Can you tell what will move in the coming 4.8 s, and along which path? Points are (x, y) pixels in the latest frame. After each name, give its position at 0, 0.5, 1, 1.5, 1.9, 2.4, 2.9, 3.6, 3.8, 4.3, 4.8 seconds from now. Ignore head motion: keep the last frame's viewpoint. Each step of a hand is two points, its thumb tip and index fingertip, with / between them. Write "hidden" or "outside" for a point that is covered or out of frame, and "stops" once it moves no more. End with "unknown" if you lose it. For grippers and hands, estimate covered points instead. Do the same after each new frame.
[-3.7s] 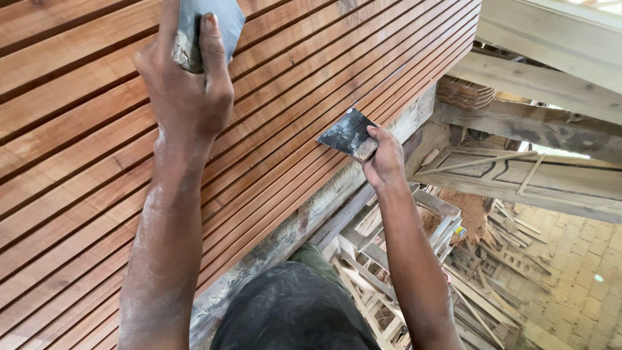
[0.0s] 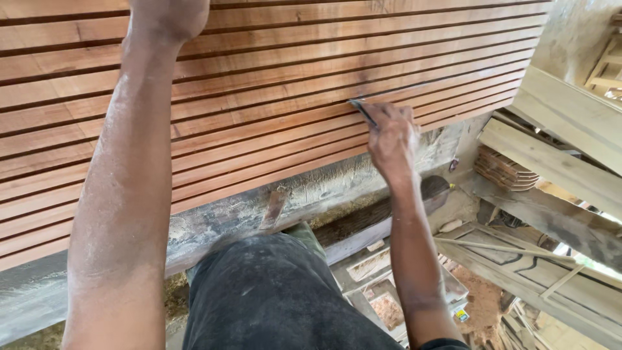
wide metal scraper with crusted grip: hidden (232, 127) (257, 217) (283, 247) (310, 279) (358, 232) (394, 192) (374, 197) (369, 207) (318, 257) (307, 276)
small dark metal scraper: (363, 111) (366, 111) (326, 293) (357, 254) (371, 254) (417, 225) (447, 153) (440, 154) (442, 181) (398, 246) (381, 276)
right hand: (372, 121)/(365, 112) (382, 115)/(367, 111) (324, 298)/(325, 297) (374, 251)/(372, 242) (392, 234)/(383, 228) (407, 219)/(423, 200) (464, 136)/(463, 123) (443, 137)/(444, 128) (437, 166)/(445, 153) (388, 233)/(410, 221) (370, 264)/(397, 251)

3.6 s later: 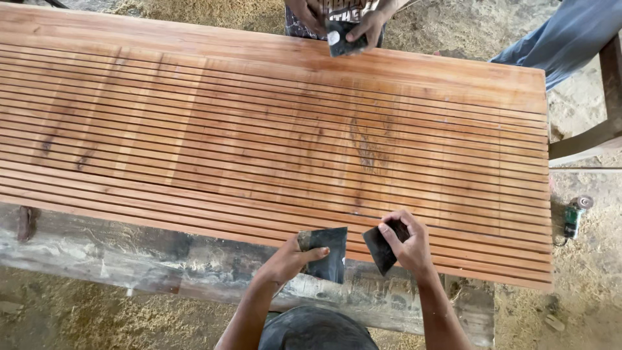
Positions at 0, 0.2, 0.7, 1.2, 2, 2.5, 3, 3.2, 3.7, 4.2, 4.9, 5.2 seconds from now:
wide metal scraper with crusted grip: (325, 253) (319, 258) (267, 260) (253, 256) (258, 265) (257, 193) (257, 187) stops
small dark metal scraper: (385, 245) (378, 260) (315, 268) (292, 276) (293, 285) (331, 274) (354, 220) (351, 221) (353, 225) (355, 226) (358, 214) (353, 215)
left hand: (327, 254)/(322, 248) (320, 256)/(315, 244) (267, 259)/(276, 251) (252, 255)/(263, 253) (258, 265)/(264, 265) (253, 190)/(257, 185) (254, 188)/(256, 190) (255, 190)/(256, 192) (256, 189)/(257, 191) (256, 190)/(258, 195) (257, 191)/(260, 191) (258, 191)/(262, 190)
right hand: (384, 229)/(385, 225) (371, 241)/(379, 236) (309, 251)/(325, 248) (287, 259)/(306, 258) (284, 273)/(305, 271) (324, 266)/(340, 261) (356, 229)/(351, 216) (354, 230)/(347, 214) (355, 234)/(348, 219) (355, 233)/(351, 222) (370, 220)/(354, 213) (361, 218)/(347, 210)

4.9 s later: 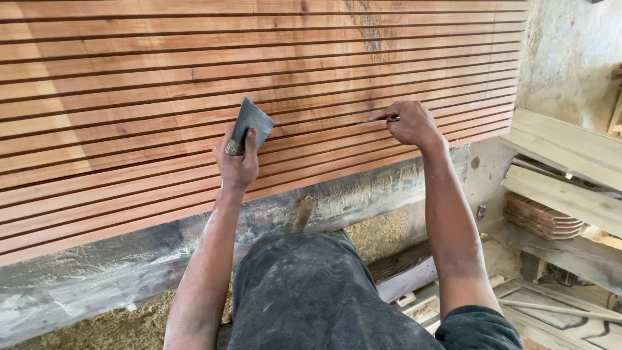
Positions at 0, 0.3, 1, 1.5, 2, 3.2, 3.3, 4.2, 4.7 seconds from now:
wide metal scraper with crusted grip: (250, 125) (252, 125) (250, 127) (323, 200) (382, 246) (407, 198) (405, 203) (488, 261) (552, 244)
small dark metal scraper: (379, 120) (377, 123) (373, 128) (366, 212) (438, 246) (469, 184) (462, 190) (515, 262) (553, 257)
left hand: (252, 131)/(251, 128) (253, 130)/(252, 126) (249, 131)/(252, 132) (326, 205)/(329, 193) (383, 249)/(384, 240) (411, 198)/(399, 188) (409, 202)/(397, 194) (495, 267)/(485, 256) (559, 248)/(547, 242)
right hand: (397, 124)/(372, 118) (389, 125)/(367, 118) (385, 115)/(363, 119) (368, 248)/(364, 228) (447, 232)/(451, 220) (466, 185)/(471, 176) (461, 189)/(461, 180) (507, 259)/(520, 253) (555, 250)/(562, 252)

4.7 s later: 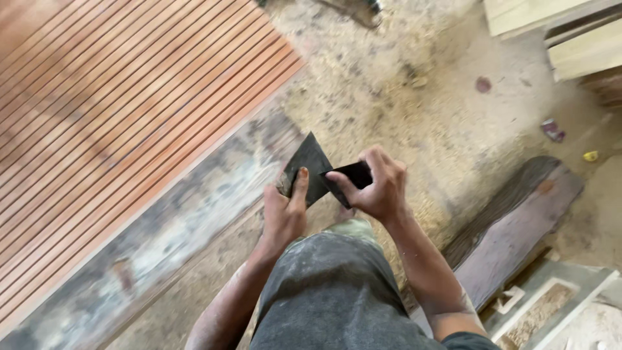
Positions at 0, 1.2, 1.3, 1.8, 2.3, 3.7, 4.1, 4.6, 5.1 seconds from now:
wide metal scraper with crusted grip: (307, 170) outside outside outside outside outside outside outside outside
small dark metal scraper: (348, 181) (449, 64) (436, 62) outside outside outside outside outside outside
left hand: (307, 170)/(310, 170) outside outside outside outside outside outside outside outside
right hand: (333, 172)/(364, 164) outside outside outside outside outside outside outside outside

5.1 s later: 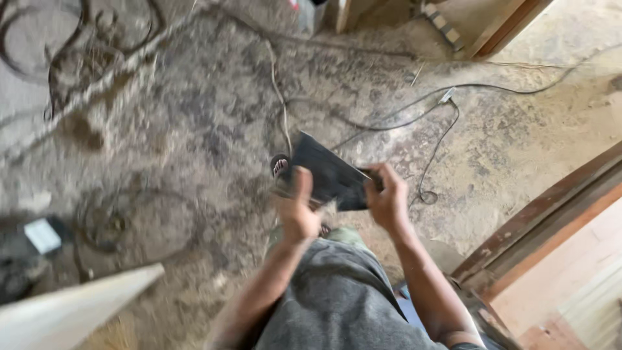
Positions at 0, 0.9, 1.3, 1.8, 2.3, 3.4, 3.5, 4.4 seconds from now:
wide metal scraper with crusted grip: (317, 170) outside outside outside outside outside outside outside
small dark metal scraper: (357, 191) outside outside outside stops
left hand: (316, 190)/(294, 167) outside outside outside outside outside outside outside
right hand: (368, 178)/(368, 170) (367, 8)/(368, 11) outside outside outside outside outside outside

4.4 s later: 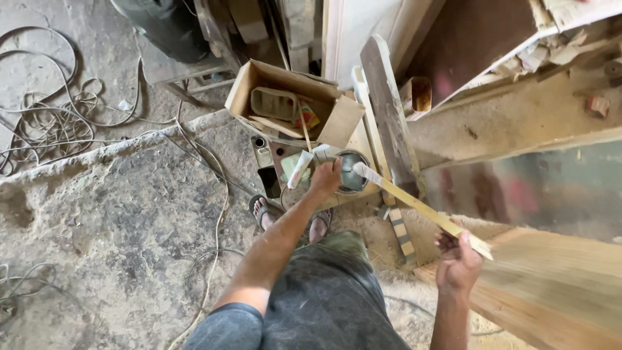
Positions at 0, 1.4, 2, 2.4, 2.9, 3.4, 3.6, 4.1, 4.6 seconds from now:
wide metal scraper with crusted grip: (348, 173) (325, 162) (306, 232) (302, 268) (302, 309) (295, 318) (286, 313) (207, 291) outside
small dark metal scraper: (382, 211) (382, 211) (382, 211) (361, 232) (356, 201) (360, 204) (361, 208) (292, 207) (173, 277)
flat wooden stirring stick: (423, 209) (401, 211) (368, 181) (368, 181) (368, 181) (368, 181) (368, 181) (368, 181) hidden
left hand: (340, 158)/(336, 169) (313, 156)/(314, 168) (292, 232)/(300, 248) (287, 269)/(296, 277) (285, 313)/(292, 319) (282, 321)/(289, 327) (272, 316)/(281, 318) (190, 312)/(197, 302) outside
right hand: (465, 235)/(456, 224) (424, 239)/(421, 229) (333, 224)/(331, 228) (334, 221)/(340, 212) (317, 208)/(313, 200) (320, 210)/(317, 204) (318, 215)/(317, 208) (232, 259)/(218, 252) outside

